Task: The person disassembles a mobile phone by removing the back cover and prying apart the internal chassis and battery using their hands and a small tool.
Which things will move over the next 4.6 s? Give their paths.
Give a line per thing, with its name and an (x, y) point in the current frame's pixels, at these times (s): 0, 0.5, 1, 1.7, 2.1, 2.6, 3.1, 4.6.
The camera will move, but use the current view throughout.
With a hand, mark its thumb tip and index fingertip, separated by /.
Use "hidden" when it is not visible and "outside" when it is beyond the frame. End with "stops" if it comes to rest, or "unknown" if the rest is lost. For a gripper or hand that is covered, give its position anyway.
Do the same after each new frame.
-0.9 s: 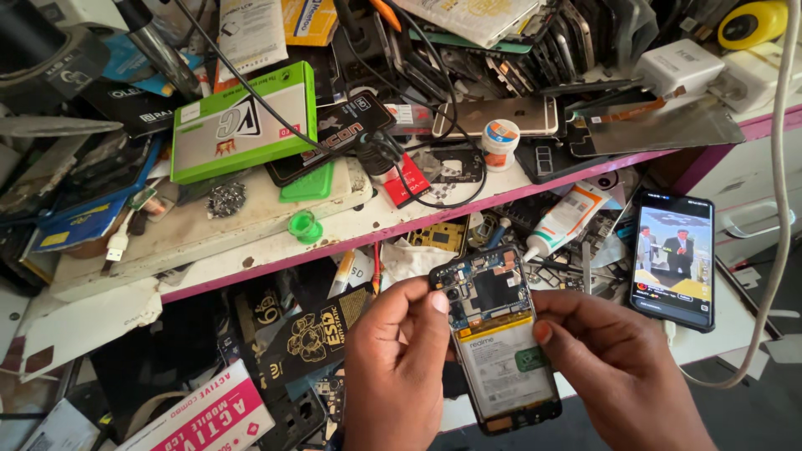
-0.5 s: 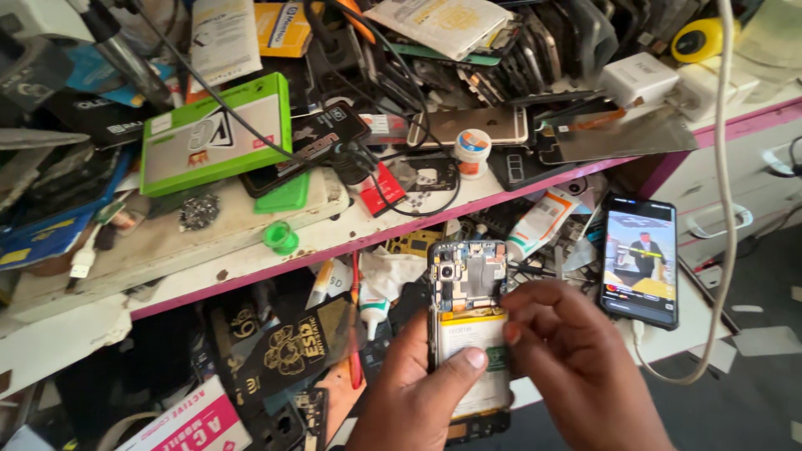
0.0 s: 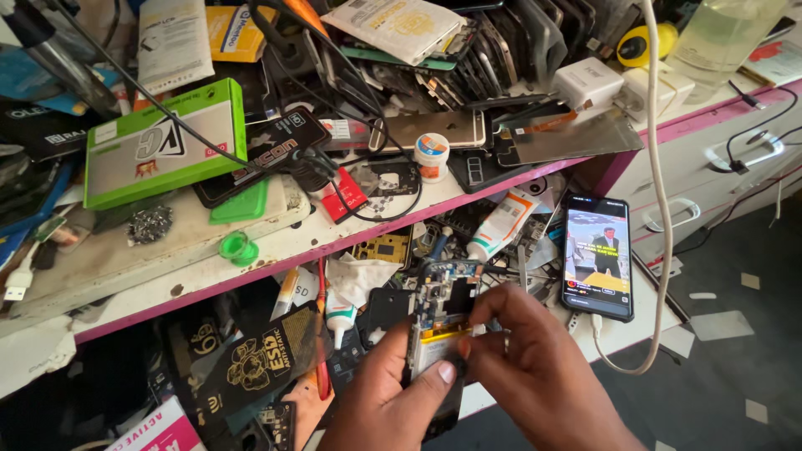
opened smartphone with exposed battery: (441, 347) (440, 347) (385, 324) (334, 312) (338, 319) (410, 339) (409, 343) (474, 375)
left hand: (448, 368)/(461, 333) (449, 370)/(462, 341) (396, 336)/(395, 282) (374, 352)/(325, 268) (328, 334)/(340, 272) (376, 333)/(418, 298) (434, 378)/(434, 302) (492, 374)/(494, 305)
right hand: (463, 353)/(471, 330) (464, 352)/(470, 328) (474, 352)/(480, 306) (412, 405)/(403, 380) (409, 405)/(420, 339) (442, 371)/(455, 304) (459, 354)/(468, 330) (523, 317)/(527, 304)

